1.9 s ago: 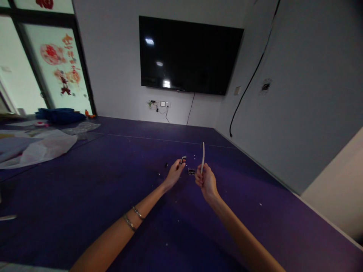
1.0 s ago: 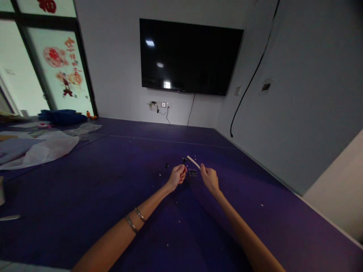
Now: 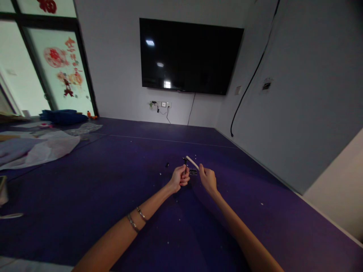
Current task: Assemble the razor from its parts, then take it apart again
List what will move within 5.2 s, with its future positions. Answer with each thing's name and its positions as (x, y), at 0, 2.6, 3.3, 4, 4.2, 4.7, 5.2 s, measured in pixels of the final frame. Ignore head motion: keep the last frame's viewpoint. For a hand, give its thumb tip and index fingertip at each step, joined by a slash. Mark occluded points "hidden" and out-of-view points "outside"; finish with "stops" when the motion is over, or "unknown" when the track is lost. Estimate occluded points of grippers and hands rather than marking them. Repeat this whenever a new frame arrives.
long white brush: (197, 166) (189, 168) (188, 171) stops
right hand: (201, 165)/(199, 177) (189, 170)/(188, 174) (187, 174)/(186, 179) stops

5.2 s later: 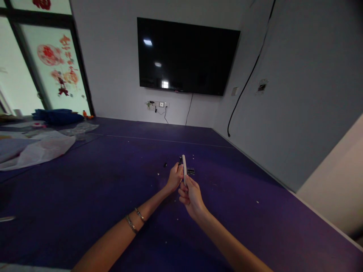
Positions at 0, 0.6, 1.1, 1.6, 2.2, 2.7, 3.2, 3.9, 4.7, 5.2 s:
black and silver razor handle: (179, 165) (178, 163) (177, 161) (176, 164) (177, 163) (178, 164) (179, 174) (180, 177) (180, 172) (178, 159)
long white brush: (185, 172) (190, 169) (198, 147) (190, 159) (194, 158) (195, 160) (193, 160) (192, 164) (202, 155) (192, 175)
left hand: (183, 165)/(182, 171) (182, 162)/(182, 167) (182, 160)/(184, 161) (181, 162)/(182, 163) (182, 162)/(183, 164) (182, 162)/(182, 164) (183, 167)/(182, 170) (184, 170)/(183, 173) (184, 165)/(184, 168) (184, 157)/(183, 160)
right hand: (185, 174)/(185, 181) (192, 172)/(189, 175) (203, 153)/(199, 148) (196, 162)/(190, 159) (199, 162)/(194, 159) (201, 163)/(196, 160) (196, 163)/(192, 160) (195, 167)/(191, 164) (204, 160)/(202, 156) (191, 171)/(192, 175)

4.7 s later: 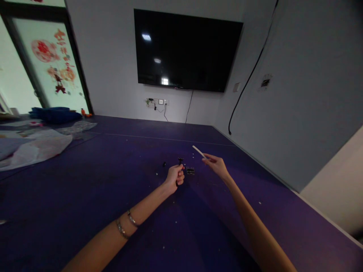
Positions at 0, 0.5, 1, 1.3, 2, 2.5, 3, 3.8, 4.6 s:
black and silver razor handle: (179, 172) (177, 159) (178, 161) (177, 161) (178, 163) (177, 164) (179, 166) (184, 170) (184, 170)
long white brush: (202, 155) (191, 176) (182, 183) stops
dark razor blade cartridge: hidden hidden hidden hidden hidden (192, 163) (191, 158) (187, 158) (186, 158)
left hand: (183, 164)/(183, 168) (183, 156)/(183, 160) (184, 157)/(183, 160) (183, 158)/(183, 161) (183, 160)/(182, 164) (183, 161)/(182, 164) (182, 164)/(184, 164) (188, 169)/(186, 168) (188, 170)/(186, 168)
right hand: (204, 159)/(203, 155) (190, 171)/(191, 174) (183, 179)/(185, 179) (187, 171)/(190, 174) (192, 170)/(190, 170) (196, 164)/(191, 163) (196, 161)/(192, 156) (191, 159)/(188, 153) (191, 159)/(187, 153)

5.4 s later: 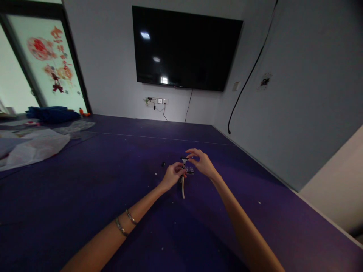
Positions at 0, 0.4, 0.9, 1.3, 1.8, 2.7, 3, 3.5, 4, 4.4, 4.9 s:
black and silver razor handle: (183, 170) (174, 161) (175, 162) (179, 173) (177, 178) stops
dark razor blade cartridge: (163, 164) (163, 164) (163, 164) (163, 164) (163, 164) (163, 162) (162, 162) (177, 160) (184, 163) stops
dark razor blade cartridge: (185, 158) (171, 148) (171, 152) (179, 163) (178, 169) (176, 169) (176, 169) hidden hidden hidden hidden
left hand: (187, 170)/(186, 168) (179, 158)/(177, 158) (180, 159)/(176, 161) (170, 156)/(168, 161) (163, 154)/(162, 158) (162, 167)/(166, 161) (163, 166)/(166, 162) (178, 165)/(179, 157) (185, 167)/(186, 159) (184, 164)/(183, 159) (181, 160)/(183, 161)
right hand: (189, 159)/(186, 152) (184, 163)/(184, 163) (175, 170)/(177, 170) (178, 174)/(179, 178) (176, 179)/(179, 182) (190, 165)/(191, 172) (194, 161)/(195, 168) (190, 160)/(188, 159) (185, 163)/(183, 160) (187, 159)/(187, 157) (185, 159)/(185, 158)

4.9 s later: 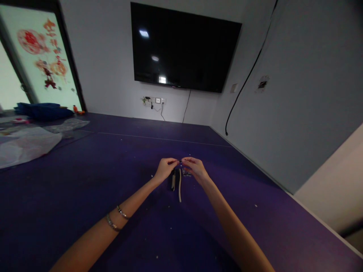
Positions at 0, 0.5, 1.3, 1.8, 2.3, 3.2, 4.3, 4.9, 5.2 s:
dark razor blade cartridge: (180, 162) (183, 163) (187, 170) stops
left hand: (179, 162)/(180, 163) (180, 167)/(180, 165) (186, 176)/(186, 172) (185, 176)/(185, 173) (185, 176)/(185, 172) (185, 176)/(185, 172) (185, 176)/(185, 172) (185, 176)/(186, 169) (183, 167)/(183, 164)
right hand: (183, 161)/(183, 160) (187, 164)/(187, 163) (189, 169)/(188, 169) (190, 170)/(188, 170) (190, 171)/(188, 172) (191, 170)/(189, 170) (190, 171)/(188, 172) (195, 166)/(193, 166) (197, 170)/(195, 167)

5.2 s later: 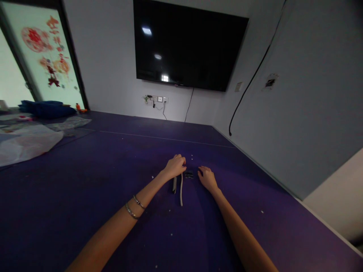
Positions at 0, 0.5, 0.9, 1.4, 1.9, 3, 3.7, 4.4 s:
black and silver razor handle: (174, 184) (175, 185) (175, 183) (176, 173) (181, 177) (232, 190) stops
long white brush: (181, 188) (181, 188) (181, 188) (181, 188) (181, 188) (181, 186) (193, 184) (236, 182)
dark razor blade cartridge: hidden hidden (176, 172) (177, 162) (183, 164) (225, 178) stops
left hand: (185, 168)/(185, 164) (178, 181)/(173, 178) (178, 184)/(175, 183) (178, 176)/(174, 178) (184, 179)/(180, 179) (183, 187)/(180, 188) (192, 186)/(189, 186) (190, 177)/(187, 177)
right hand: (199, 171)/(198, 168) (199, 171)/(198, 169) (199, 172)/(197, 169) (187, 167)/(187, 166) (182, 171)/(183, 171) (230, 185)/(230, 187) (192, 176)/(191, 176) (233, 176)/(231, 177)

